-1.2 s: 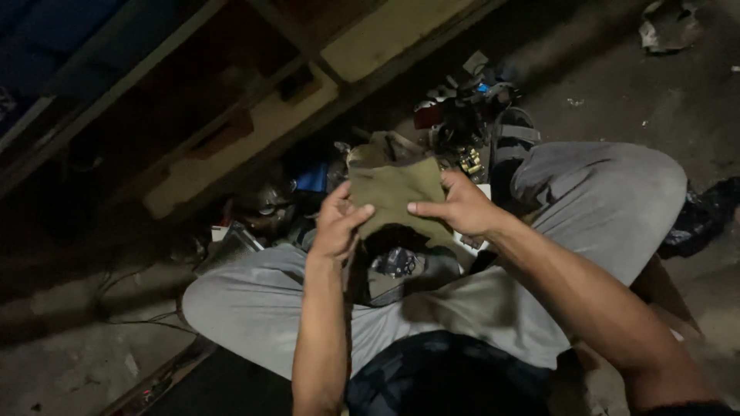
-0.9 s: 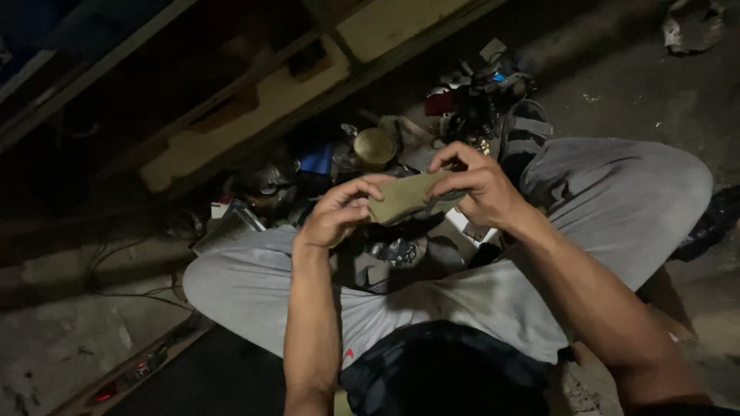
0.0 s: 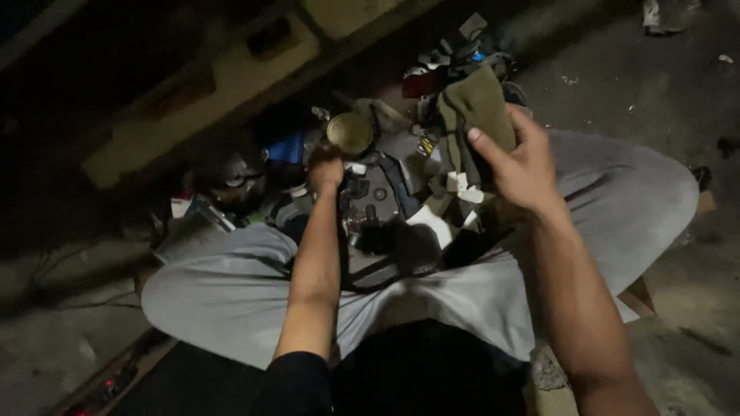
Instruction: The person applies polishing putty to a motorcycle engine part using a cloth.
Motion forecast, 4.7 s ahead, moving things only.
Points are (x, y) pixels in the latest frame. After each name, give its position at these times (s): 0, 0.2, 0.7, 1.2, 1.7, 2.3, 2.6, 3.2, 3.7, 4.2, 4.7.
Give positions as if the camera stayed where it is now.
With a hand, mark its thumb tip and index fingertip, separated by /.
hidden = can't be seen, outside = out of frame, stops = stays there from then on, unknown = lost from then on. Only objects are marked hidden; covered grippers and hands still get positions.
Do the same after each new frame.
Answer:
olive green cloth: (478, 116) (474, 125) (481, 129) (467, 126) (405, 107) (361, 188) (369, 187) (375, 186) (374, 197) (389, 169) (385, 167)
round cream-lidded putty tin: (349, 133) (349, 133) (346, 138) (355, 136) (382, 138) (360, 158) (356, 161) (372, 176) (372, 193) (369, 185) (362, 181)
left hand: (335, 146)/(327, 148) (337, 144)/(326, 151) (337, 137)/(330, 140) (346, 137)/(342, 140) (366, 143)/(376, 110) (328, 161)/(318, 130) (332, 172)/(323, 152) (345, 179)/(340, 151) (370, 209)/(343, 164) (364, 197)/(335, 165) (362, 191)/(327, 164)
right hand: (473, 134)/(480, 108) (470, 146)/(473, 122) (476, 152)/(476, 129) (461, 147)/(465, 121) (412, 131)/(421, 85) (379, 217)/(354, 194) (380, 210)/(361, 183) (389, 208)/(370, 186) (386, 213)/(367, 195) (394, 189)/(385, 167) (394, 180)/(390, 163)

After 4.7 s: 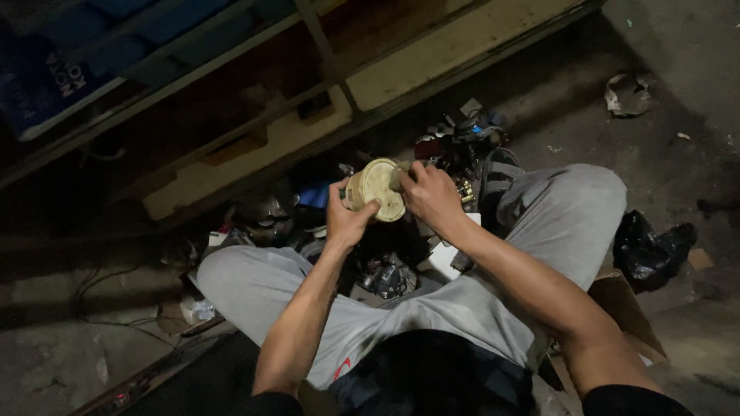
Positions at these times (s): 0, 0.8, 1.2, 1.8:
olive green cloth: (398, 179) (400, 202) (410, 192) (406, 173)
left hand: (378, 201)/(353, 180) (369, 193)/(344, 175) (367, 195)/(344, 167) (367, 190)/(351, 169)
right hand: (405, 190)/(402, 175) (396, 214)/(393, 204) (417, 192)/(411, 184) (407, 187)/(403, 171)

